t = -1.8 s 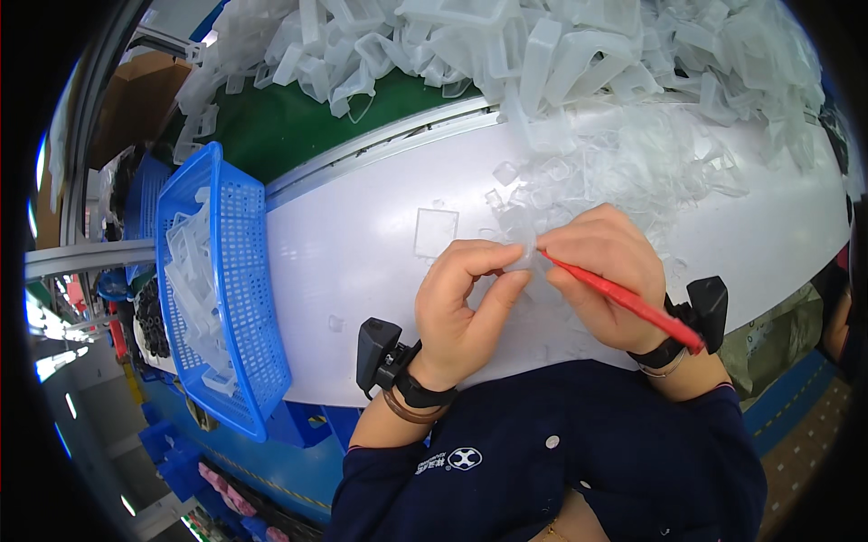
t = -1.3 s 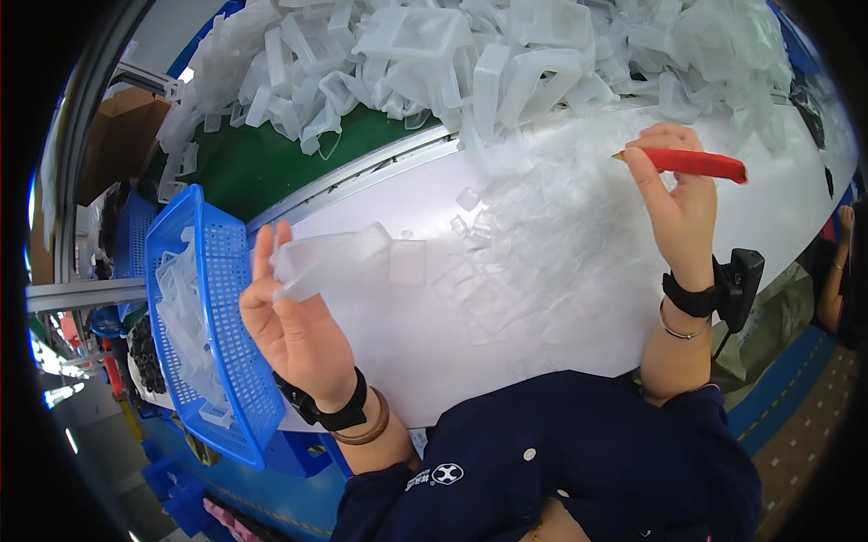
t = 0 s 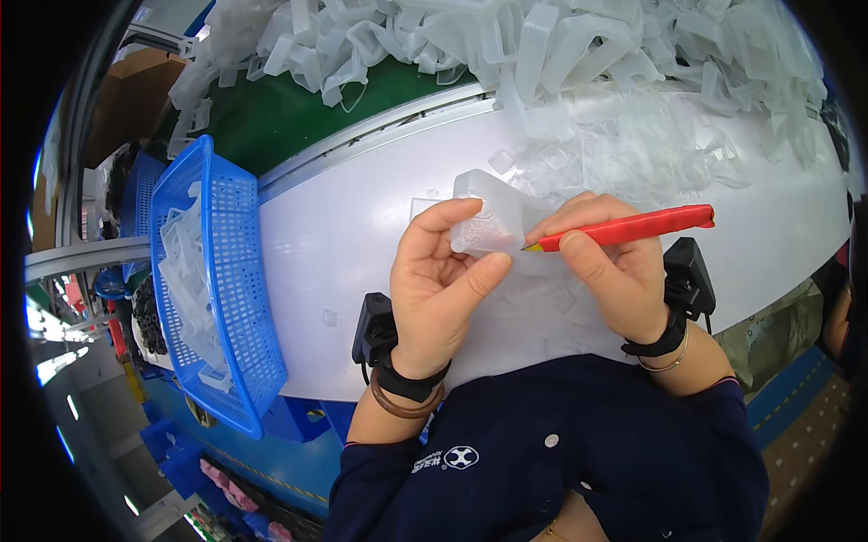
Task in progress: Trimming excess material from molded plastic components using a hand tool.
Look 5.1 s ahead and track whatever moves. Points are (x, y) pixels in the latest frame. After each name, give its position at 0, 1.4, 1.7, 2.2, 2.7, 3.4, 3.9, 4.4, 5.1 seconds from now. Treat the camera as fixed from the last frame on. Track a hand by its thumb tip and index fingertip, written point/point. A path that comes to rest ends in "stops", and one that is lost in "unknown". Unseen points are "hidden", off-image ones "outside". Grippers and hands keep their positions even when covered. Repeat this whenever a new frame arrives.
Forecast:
red craft knife: (624, 229) (711, 168) (645, 248) (633, 251) (623, 314) (637, 250) (627, 256) (636, 271) (610, 332)
translucent molded plastic case: (495, 220) (440, 213) (515, 240) (513, 257) (520, 258) (524, 289) (521, 295) (527, 293) (530, 212)
left hand: (502, 263)/(469, 200) (425, 244)/(384, 181) (509, 281)/(485, 211) (512, 291)/(492, 219) (513, 286)/(508, 223) (515, 269)/(519, 234) (515, 268)/(525, 239) (512, 272)/(516, 234) (468, 247)/(465, 229)
right hand: (560, 246)/(549, 236) (657, 159)/(656, 151) (567, 270)/(567, 251) (553, 269)/(554, 252) (562, 252)/(576, 229) (564, 266)/(560, 244) (553, 266)/(552, 244) (573, 221)/(584, 195) (547, 305)/(557, 283)

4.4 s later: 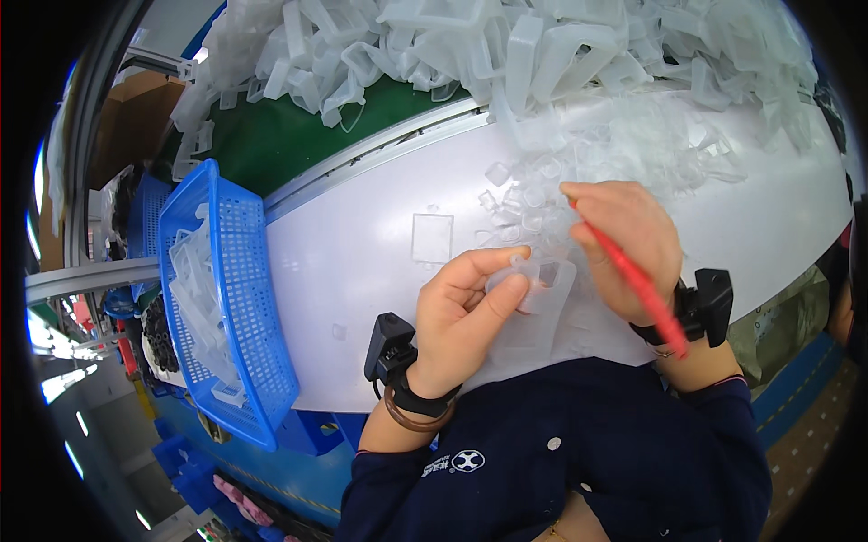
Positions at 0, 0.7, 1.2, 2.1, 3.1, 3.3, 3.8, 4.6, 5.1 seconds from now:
red craft knife: (633, 276) (611, 337) (618, 329) (638, 224) (636, 271) (631, 250) (638, 237) (687, 218) (732, 152)
translucent molded plastic case: (532, 301) (532, 222) (504, 217) (196, 273) stops
translucent molded plastic case: hidden hidden hidden hidden (512, 232) (527, 239) (525, 258) (509, 269) (429, 243)
left hand: (514, 282)/(517, 246) (471, 260)/(466, 243) (437, 260)/(419, 257) (506, 124)/(480, 100) (460, 233)/(476, 197) (513, 279)/(501, 218) (505, 272)/(499, 217) (504, 325)/(480, 303) (358, 282)/(334, 243)
right hand: (571, 230)/(580, 206) (549, 313)/(557, 291) (544, 319)/(551, 291) (575, 227)/(577, 217) (563, 302)/(559, 285) (570, 289)/(563, 275) (596, 279)/(579, 278) (617, 186)/(629, 171) (692, 152)/(684, 154)

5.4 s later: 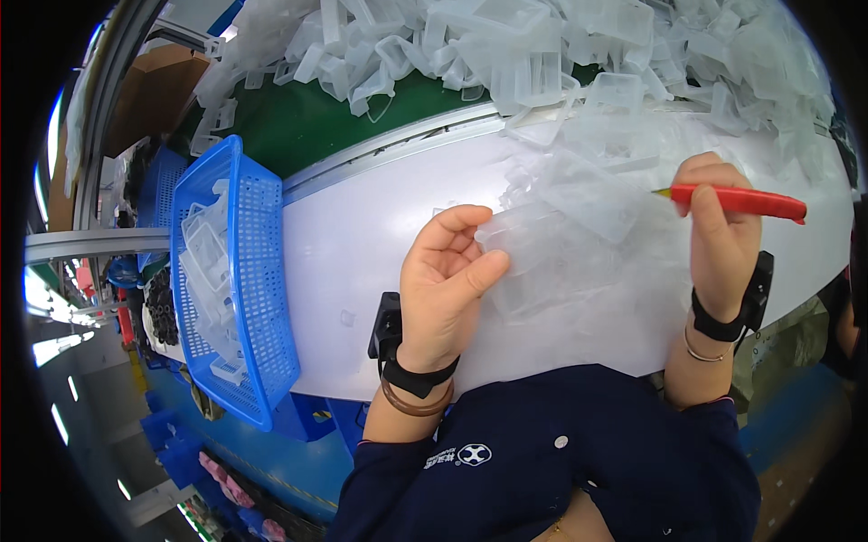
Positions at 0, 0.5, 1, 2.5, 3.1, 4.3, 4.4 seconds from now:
red craft knife: (735, 201) (633, 262) (620, 295) (621, 310) (664, 254) (780, 209) (743, 186)
translucent molded plastic case: (526, 255) (532, 263) (533, 265) (541, 291) (546, 251) (454, 231) (442, 214)
left hand: (499, 259)/(481, 211) (516, 274)/(504, 220) (515, 272)/(503, 222) (536, 282)/(535, 255) (518, 266)/(503, 213) (408, 253)/(382, 203) (402, 245)/(379, 200)
right hand: (688, 195)/(681, 189) (564, 276)/(564, 259) (548, 285)/(556, 265) (554, 286)/(560, 262) (595, 242)/(599, 225) (731, 159)/(729, 143) (709, 175)/(691, 165)

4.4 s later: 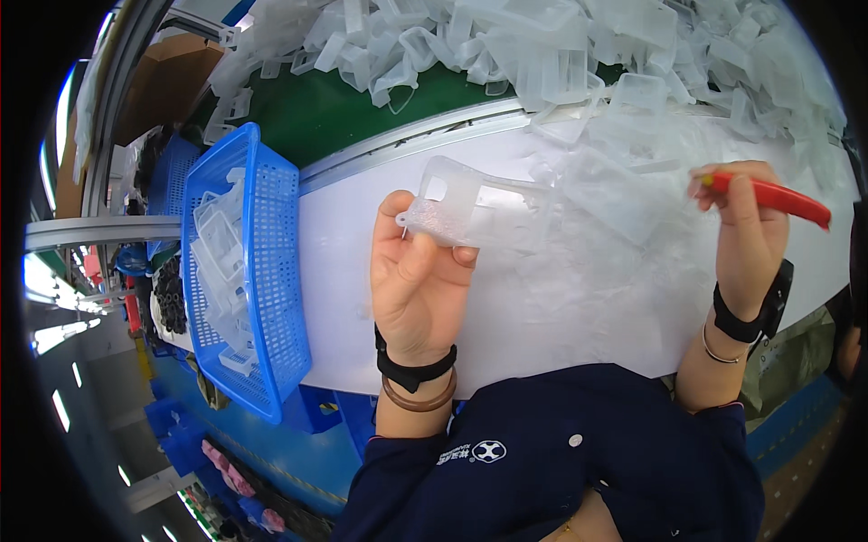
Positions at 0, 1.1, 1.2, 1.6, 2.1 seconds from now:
red craft knife: (766, 194) (667, 313) (699, 288) (720, 210) (684, 230)
translucent molded plastic case: (475, 207) (397, 209) (208, 228) (221, 239) (221, 239)
left hand: (427, 238)/(403, 190) (351, 239)/(337, 209) (242, 262)/(242, 236) (540, 210)/(539, 176) (570, 253)/(566, 224)
right hand: (735, 180)/(717, 169) (592, 307)/(597, 290) (626, 276)/(635, 257) (679, 204)/(672, 191) (634, 243)/(618, 232)

